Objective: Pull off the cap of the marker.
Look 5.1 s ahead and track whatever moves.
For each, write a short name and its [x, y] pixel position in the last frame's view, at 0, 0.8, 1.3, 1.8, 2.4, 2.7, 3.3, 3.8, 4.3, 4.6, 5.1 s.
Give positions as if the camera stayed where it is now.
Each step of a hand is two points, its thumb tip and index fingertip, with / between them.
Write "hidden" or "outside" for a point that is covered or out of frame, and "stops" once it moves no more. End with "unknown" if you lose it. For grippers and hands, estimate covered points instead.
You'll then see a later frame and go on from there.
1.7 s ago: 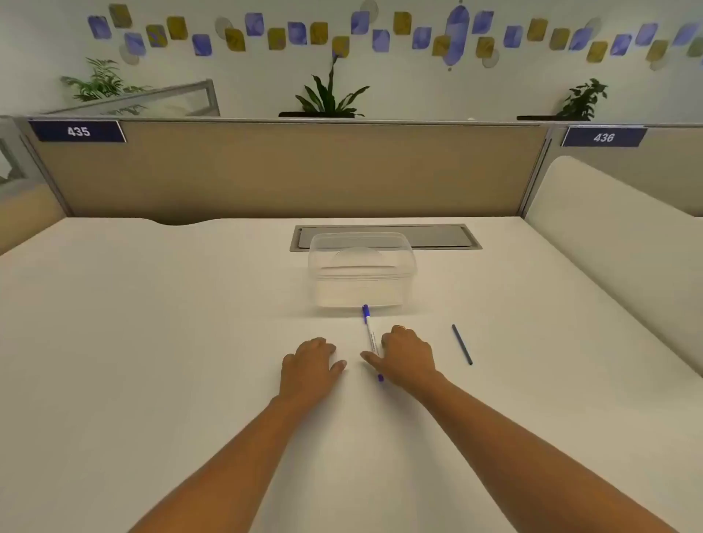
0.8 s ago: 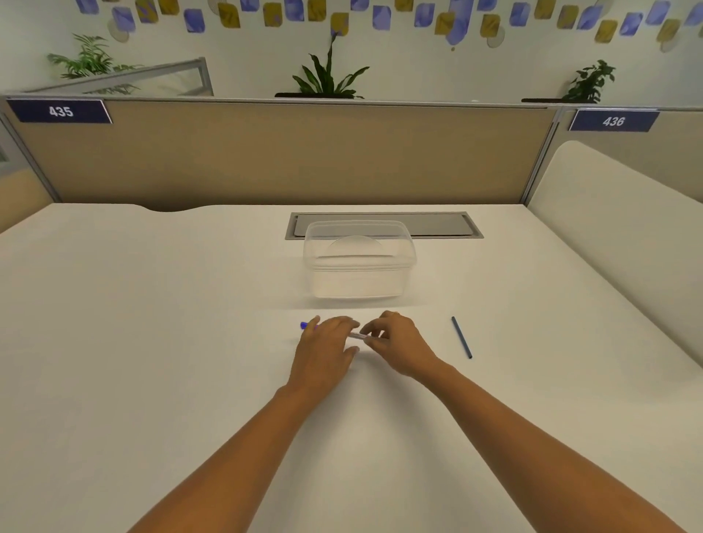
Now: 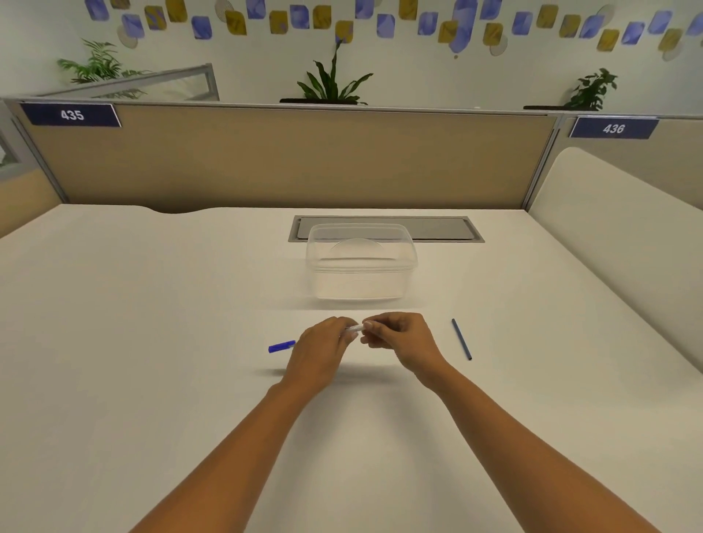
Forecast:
white marker with blue tip cap: [321, 336] [312, 324] stops
left hand: [353, 327]/[356, 326] [354, 311]/[356, 304] stops
right hand: [366, 321]/[361, 325] [364, 304]/[368, 326] [366, 299]/[362, 323] [367, 301]/[371, 328] [361, 312]/[358, 316] [364, 311]/[364, 322] [366, 304]/[370, 320] [367, 299]/[374, 325] [367, 298]/[373, 329] [363, 312]/[359, 311] [367, 308]/[365, 317]

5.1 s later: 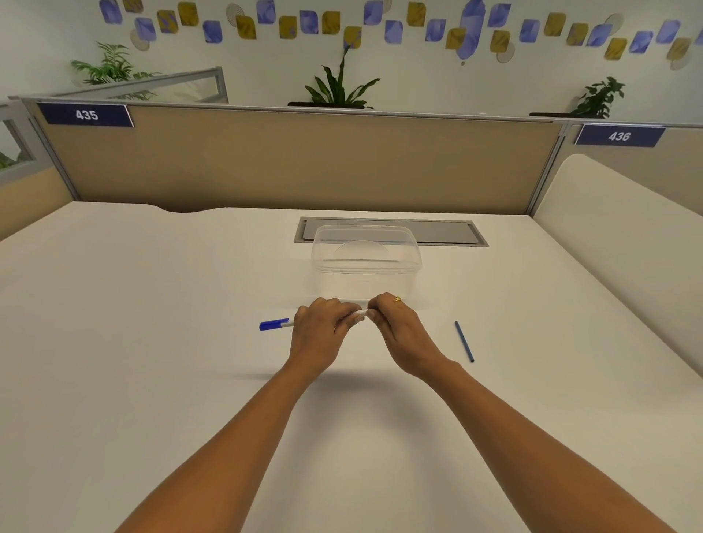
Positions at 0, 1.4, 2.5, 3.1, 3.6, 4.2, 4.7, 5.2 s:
small blue end cap: hidden [370, 310] hidden [374, 303] [372, 299] [373, 286] stops
left hand: [358, 309]/[356, 302] [356, 307]/[354, 301] [359, 310]/[358, 307] [360, 304]/[362, 308] [356, 301]/[358, 312] [359, 293]/[363, 304] [356, 297]/[363, 304] [352, 296]/[357, 300]
right hand: [371, 308]/[369, 317] [370, 310]/[366, 310] [370, 301]/[375, 325] [376, 293]/[368, 317] [366, 298]/[359, 298] [364, 288]/[358, 285] [363, 283]/[361, 289] [360, 289]/[359, 283]

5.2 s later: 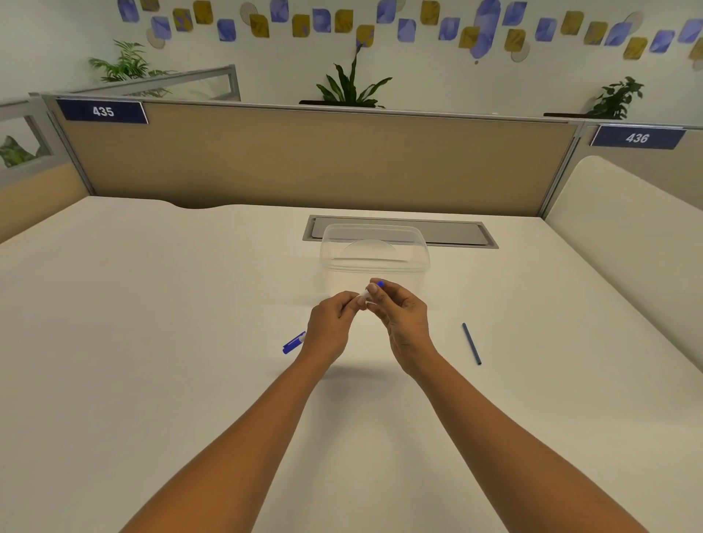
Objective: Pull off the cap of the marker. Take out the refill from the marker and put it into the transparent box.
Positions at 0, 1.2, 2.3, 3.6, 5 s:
white marker with blue tip cap: [332, 318] [312, 327] [313, 336] [329, 304] [345, 298]
small blue end cap: [380, 285] [380, 288] [399, 328] hidden hidden
left hand: [360, 295]/[365, 299] [348, 302]/[351, 313] [343, 307]/[352, 308] [340, 300]/[334, 301] [353, 297]/[355, 298]
right hand: [368, 288]/[367, 282] [388, 284]/[378, 277] [407, 335]/[400, 332] [372, 324]/[370, 322] [374, 297]/[360, 306]

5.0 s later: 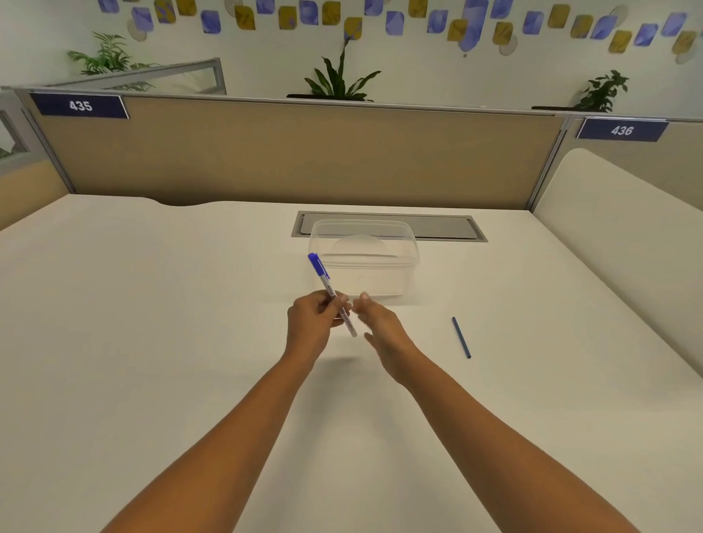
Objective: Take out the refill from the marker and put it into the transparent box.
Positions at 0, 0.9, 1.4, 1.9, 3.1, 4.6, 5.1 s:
white marker with blue tip cap: [333, 295] [363, 289] [362, 297] [363, 296] [304, 291] [340, 345] [340, 345]
thin gray-blue refill: hidden hidden hidden [343, 334] [348, 335] [369, 250] [367, 274]
left hand: [341, 293]/[343, 294] [316, 345]/[306, 325] [315, 345]/[306, 324] [315, 344]/[306, 324] [326, 305]/[324, 308] [312, 320]/[308, 312] [309, 321]/[298, 309]
right hand: [363, 292]/[349, 303] [359, 286]/[359, 287] [357, 301]/[356, 305] [359, 299]/[355, 305] [355, 347]/[349, 336] [377, 251]/[375, 247] [376, 244]/[370, 244]

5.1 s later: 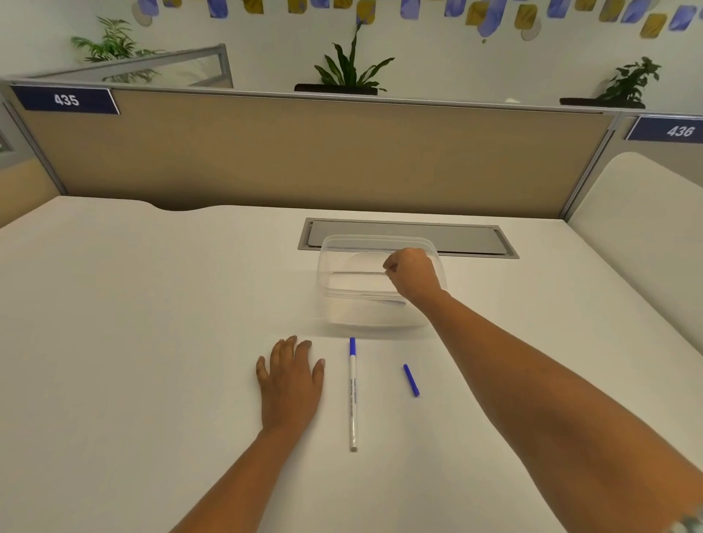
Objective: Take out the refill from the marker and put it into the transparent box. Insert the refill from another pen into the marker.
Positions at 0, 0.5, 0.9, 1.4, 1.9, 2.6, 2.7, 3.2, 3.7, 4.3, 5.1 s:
white marker with blue tip cap: [353, 393] [353, 393] [353, 393] [353, 390] [338, 371] [306, 365] [305, 365] [308, 364] [323, 365] [326, 360] [345, 379]
thin dark blue refill: [508, 409] [508, 409] [508, 409] [504, 397] [475, 398] [391, 422] [391, 422] [387, 419] [384, 409] hidden hidden
left hand: [316, 359]/[305, 342] [317, 360]/[306, 341] [328, 374]/[321, 365] [366, 391]/[344, 387] [342, 373]/[340, 374] [316, 359]/[315, 367] [317, 357]/[316, 367] [321, 358]/[321, 368] [335, 357]/[333, 363] [339, 355]/[340, 363] [372, 376]/[370, 359]
right hand: [395, 267]/[388, 266] [399, 264]/[394, 259] [441, 347]/[432, 340] [490, 388]/[496, 397] [480, 384]/[473, 382] [401, 385]/[394, 386] [400, 385]/[393, 386] [392, 379]/[387, 379] [384, 368]/[390, 351] [427, 355]/[419, 352] [385, 356]/[382, 361]

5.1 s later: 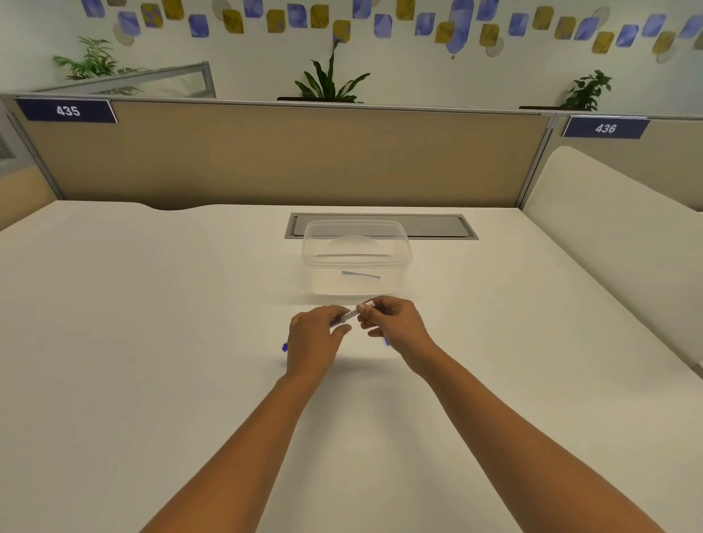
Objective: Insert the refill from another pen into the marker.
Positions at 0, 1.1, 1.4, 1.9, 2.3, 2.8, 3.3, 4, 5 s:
white marker with blue tip cap: [327, 325] [312, 334] [312, 334] [310, 336] [310, 336] [313, 332] [316, 331] [320, 327] [316, 309]
small blue end cap: [387, 341] [373, 296] [365, 301] [366, 306] [366, 305] [366, 303] [366, 305] [372, 306] [367, 297]
left hand: [349, 322]/[348, 310] [326, 328]/[328, 317] [327, 326]/[328, 316] [326, 329]/[328, 319] [327, 328]/[327, 317] [330, 325]/[330, 314] [335, 324]/[334, 313] [338, 322]/[339, 311] [337, 304]/[338, 300]
right hand: [359, 303]/[357, 309] [381, 304]/[378, 303] [379, 302]/[371, 298] [378, 304]/[370, 300] [377, 304]/[370, 301] [377, 297]/[364, 297] [367, 298]/[364, 305] [366, 289]/[382, 318] [370, 295]/[371, 308]

